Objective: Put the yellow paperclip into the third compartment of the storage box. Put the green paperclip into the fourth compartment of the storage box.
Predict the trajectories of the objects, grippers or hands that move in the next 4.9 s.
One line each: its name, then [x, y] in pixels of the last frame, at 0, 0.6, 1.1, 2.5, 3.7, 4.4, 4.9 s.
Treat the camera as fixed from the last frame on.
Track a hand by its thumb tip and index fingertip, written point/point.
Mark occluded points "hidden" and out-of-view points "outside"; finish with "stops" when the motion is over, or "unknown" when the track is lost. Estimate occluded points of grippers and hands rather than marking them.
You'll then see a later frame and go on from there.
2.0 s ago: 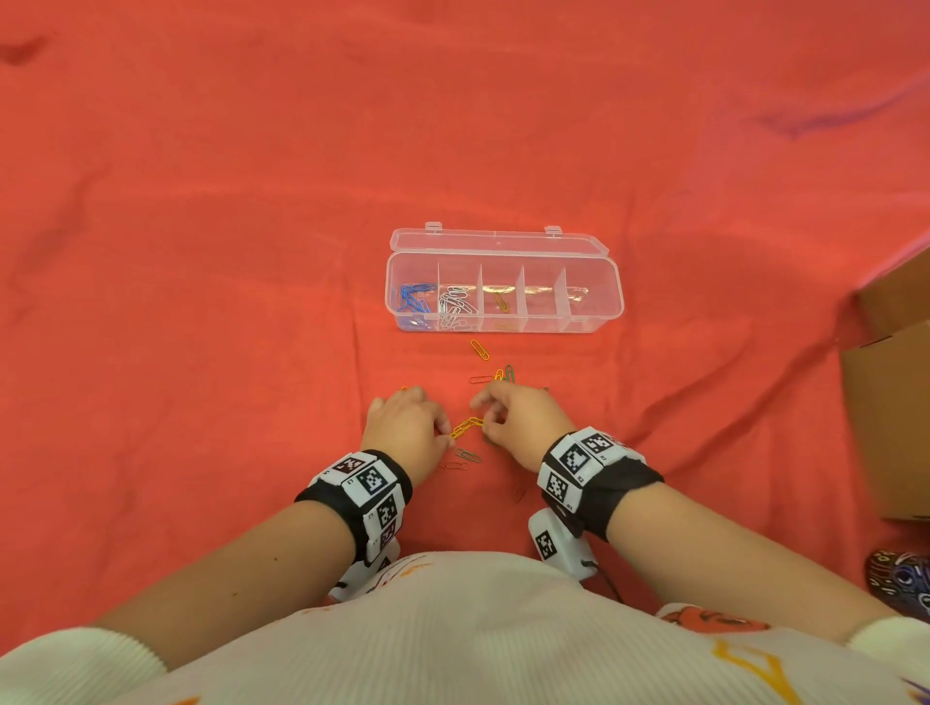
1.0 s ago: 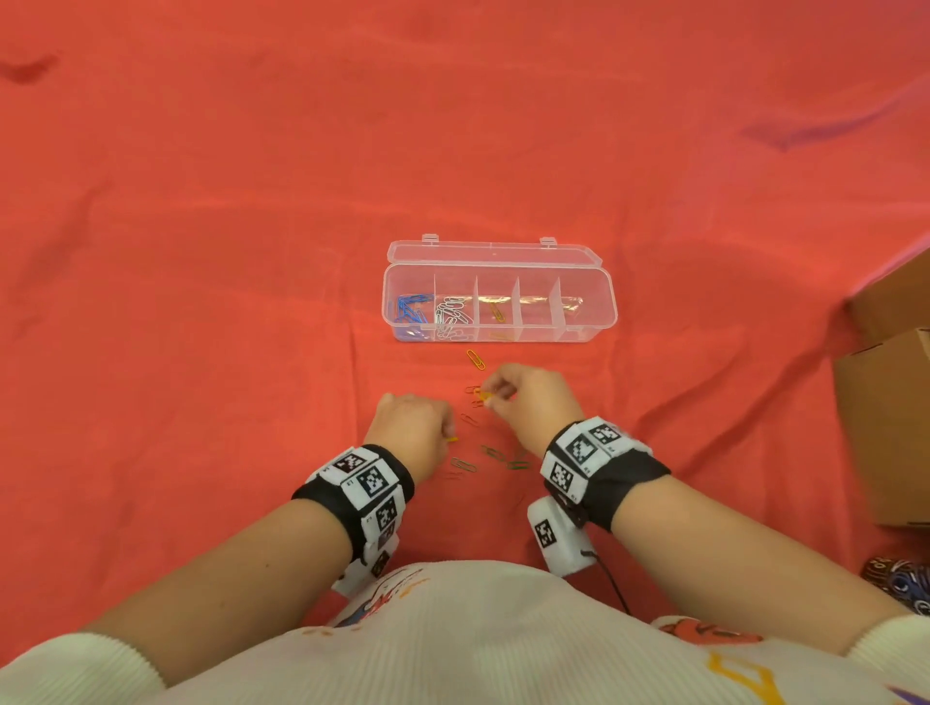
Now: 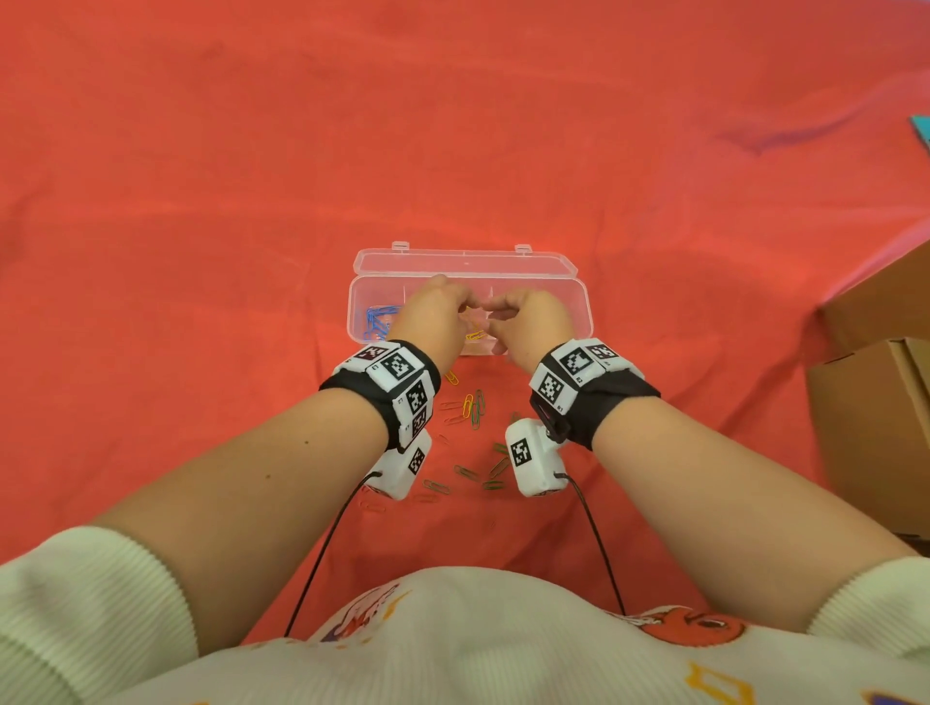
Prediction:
yellow paperclip: [468, 406] [468, 406] hidden [440, 386] [469, 338] hidden hidden
yellow paperclip: [452, 378] [452, 378] [452, 378] [440, 382] [467, 336] hidden hidden
left hand: [465, 316]/[475, 304] [381, 425]/[391, 408] [363, 445]/[353, 428] [359, 442]/[354, 429] [446, 352]/[448, 348] [451, 317]/[463, 311] [416, 426]/[424, 421]
right hand: [479, 318]/[480, 306] [464, 410]/[467, 390] [467, 417]/[480, 407] [428, 395]/[443, 376] [488, 335]/[488, 339] [493, 322]/[479, 317] [497, 399]/[487, 397]

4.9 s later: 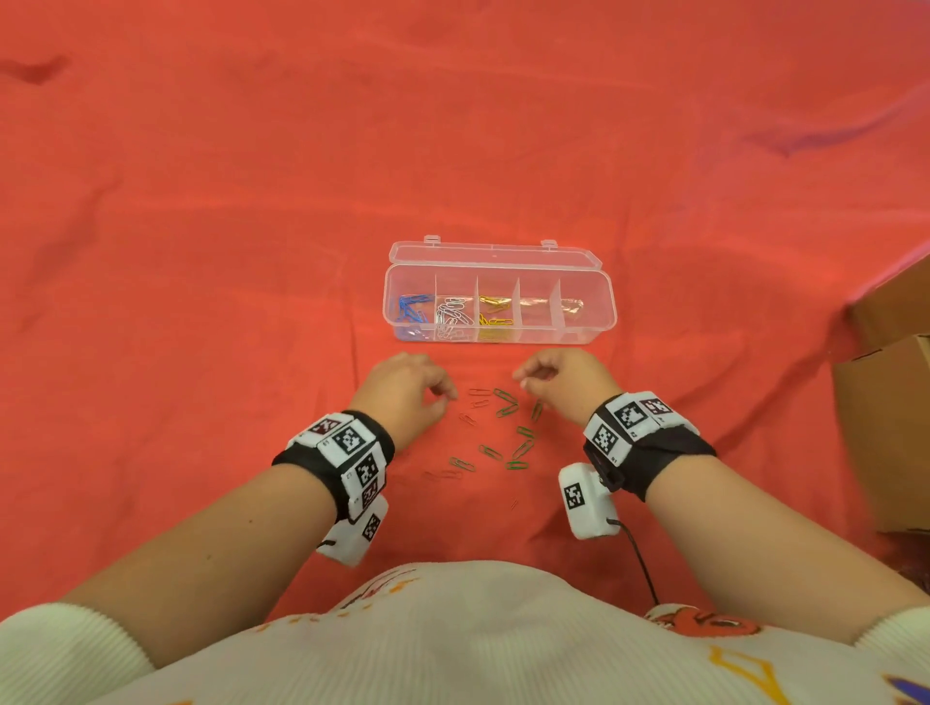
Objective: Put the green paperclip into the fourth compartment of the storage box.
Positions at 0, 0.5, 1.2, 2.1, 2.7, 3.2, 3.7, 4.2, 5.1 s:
green paperclip: [491, 452] [491, 452] [491, 452] [487, 459] [539, 328] [546, 311] hidden hidden hidden
green paperclip: [517, 465] [516, 469] hidden [532, 463] [549, 379] [562, 310] hidden hidden hidden
green paperclip: [536, 410] [536, 410] [536, 410] [536, 410] [536, 410] [536, 410] [536, 410] [542, 378] [554, 318]
green paperclip: [506, 395] [506, 395] [506, 395] [506, 395] [506, 395] [506, 395] [506, 395] [506, 395] [521, 350]
green paperclip: [507, 411] [507, 411] [507, 411] [507, 411] [507, 411] [507, 411] [507, 411] [507, 411] [522, 356]
left hand: [446, 404]/[453, 400] [469, 474]/[461, 454] [471, 458]/[486, 440] [483, 463]/[481, 460] [537, 331]/[526, 333] [544, 316]/[532, 323] [512, 340]/[521, 337] [512, 405]/[501, 388] [509, 408]/[501, 393]
right hand: [523, 382]/[513, 380] [511, 477]/[516, 461] [536, 462]/[532, 451] [529, 464]/[540, 467] [547, 379]/[556, 381] [557, 308]/[562, 316] [552, 343]/[553, 348] [529, 406]/[551, 398] [565, 319]/[558, 312]

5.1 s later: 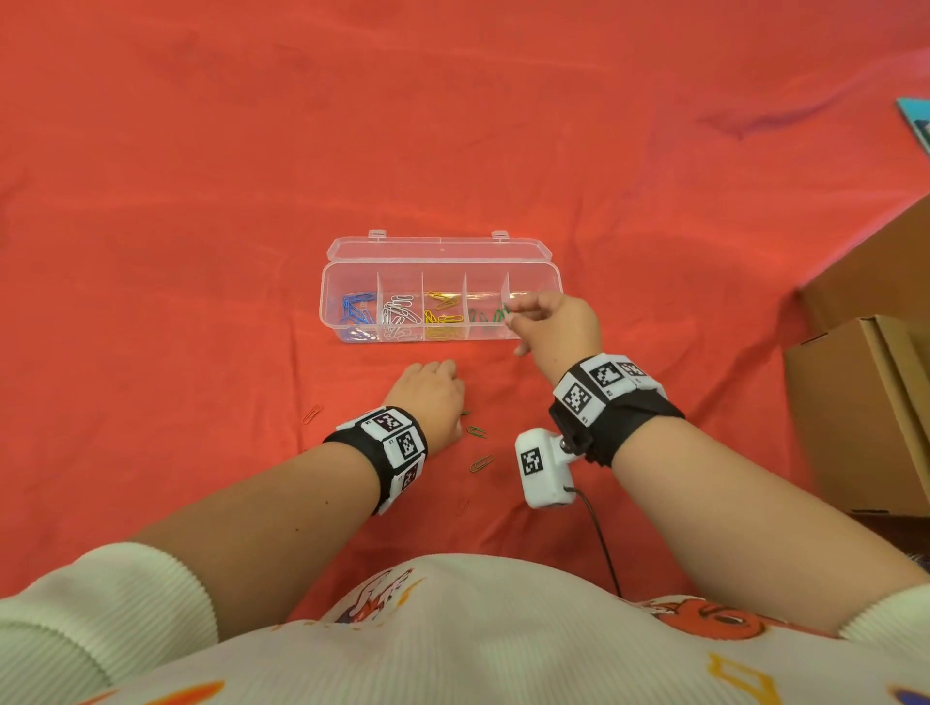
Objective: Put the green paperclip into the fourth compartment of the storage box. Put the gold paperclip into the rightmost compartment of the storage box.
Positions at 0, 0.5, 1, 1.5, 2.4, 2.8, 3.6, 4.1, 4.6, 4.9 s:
green paperclip: [481, 464] [481, 464] [475, 455] [478, 439] [486, 314] hidden hidden hidden hidden hidden
green paperclip: [475, 432] [475, 432] [475, 432] [477, 438] [489, 313] hidden hidden hidden hidden hidden
green paperclip: [466, 348] [473, 318] [491, 295] hidden hidden hidden hidden hidden hidden hidden
green paperclip: [467, 354] [473, 318] [491, 295] hidden hidden hidden hidden hidden hidden hidden
green paperclip: hidden hidden hidden hidden [348, 437] [358, 423] [498, 298] hidden hidden hidden
green paperclip: hidden hidden hidden hidden [347, 434] [358, 423] [498, 298] hidden hidden hidden
left hand: [458, 408]/[451, 392] [468, 320]/[469, 314] [493, 298]/[492, 298] [409, 314]/[408, 316] [338, 443]/[346, 432] [348, 429]/[353, 424] [485, 298]/[492, 295] [448, 320]/[456, 316] [338, 416]/[340, 400] [322, 430]/[306, 401]
right hand: [510, 314]/[504, 307] [508, 336]/[502, 333] [477, 458]/[477, 427] [480, 445]/[482, 443] [498, 313]/[499, 314] [508, 303]/[500, 303] [467, 508]/[462, 494] [456, 485]/[457, 477] [434, 395]/[434, 379] [421, 401]/[433, 383]

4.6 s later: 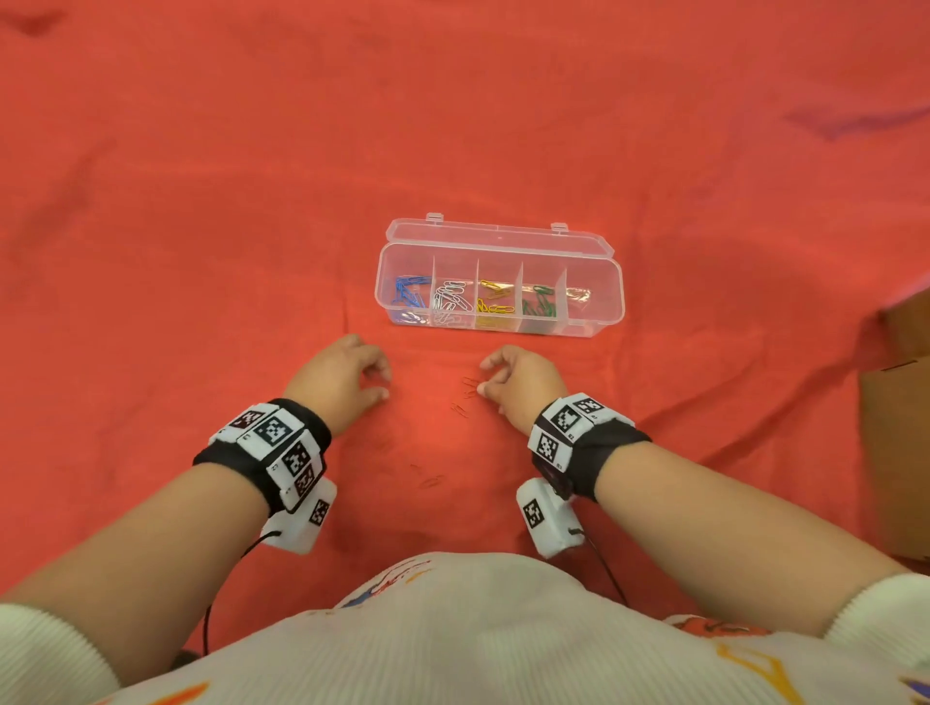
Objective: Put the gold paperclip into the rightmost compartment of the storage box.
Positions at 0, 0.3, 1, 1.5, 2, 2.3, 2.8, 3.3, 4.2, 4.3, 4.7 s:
red paperclip: [472, 382] [472, 382] [483, 396] [516, 394] [586, 326] [612, 305] hidden hidden hidden hidden hidden
red paperclip: [478, 397] [478, 397] [478, 397] [478, 397] [478, 397] hidden hidden hidden [481, 417] [480, 413] hidden
red paperclip: [386, 443] [386, 443] [389, 443] [394, 447] [489, 339] [571, 293] hidden hidden hidden hidden hidden
left hand: [384, 395]/[387, 380] [367, 408]/[354, 378] [389, 452]/[392, 434] [383, 451]/[390, 444] [483, 348]/[488, 338] [560, 306]/[561, 297] [574, 294]/[589, 287] [499, 325]/[517, 321] [390, 460]/[385, 447] [390, 458]/[384, 444] [387, 481]/[389, 463]
right hand: [479, 385]/[481, 369] [466, 389]/[479, 372] [492, 396]/[492, 392] [521, 401]/[522, 397] [590, 334]/[585, 317] [615, 309]/[610, 297] [609, 300]/[606, 294] [569, 328]/[563, 324] [489, 405]/[490, 407] [484, 405]/[487, 406] [453, 416]/[461, 402]

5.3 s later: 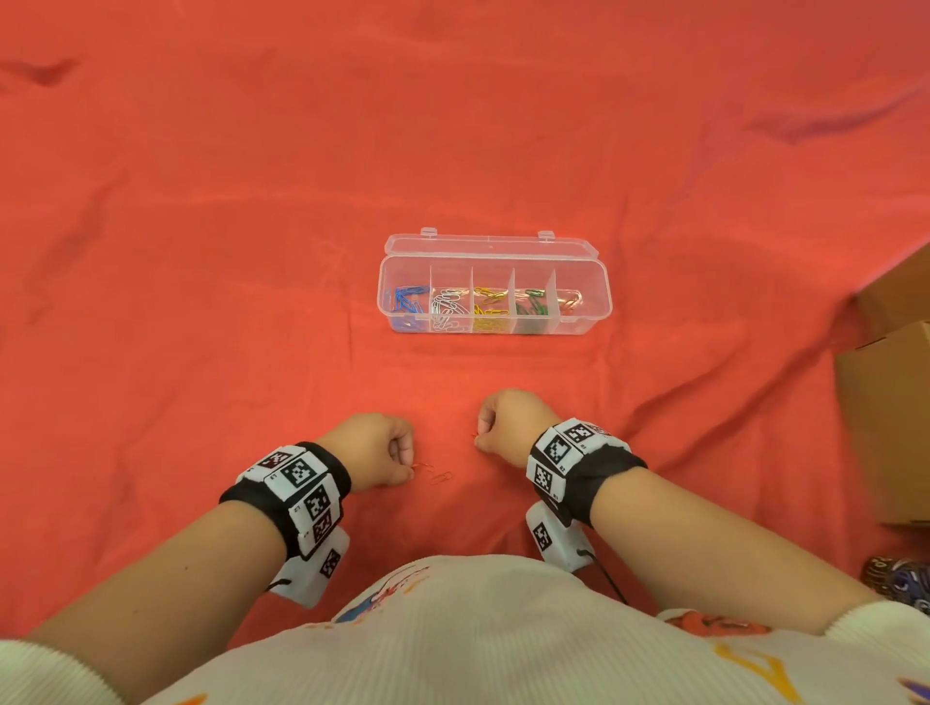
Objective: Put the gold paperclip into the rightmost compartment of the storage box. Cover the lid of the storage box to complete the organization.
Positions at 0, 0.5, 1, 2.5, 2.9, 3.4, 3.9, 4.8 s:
red paperclip: [475, 438] [532, 365] [587, 294] hidden hidden hidden hidden hidden
red paperclip: [414, 465] [493, 374] [574, 280] hidden hidden hidden hidden hidden
red paperclip: [424, 468] hidden hidden hidden hidden hidden [573, 288] hidden
red paperclip: [439, 478] [439, 478] [439, 478] [441, 480] [488, 424] [546, 356] [601, 290] hidden
left hand: [408, 477]/[407, 467] [501, 357]/[497, 351] [577, 292]/[570, 286] [423, 476]/[424, 463] [427, 464]/[433, 458] [536, 325]/[541, 322] [572, 288]/[573, 286] unknown
right hand: [480, 435]/[484, 439] [560, 380]/[560, 373] [585, 293]/[595, 292] [439, 477]/[441, 466] [468, 469]/[464, 465] [564, 336]/[560, 329] [604, 291]/[600, 283] unknown

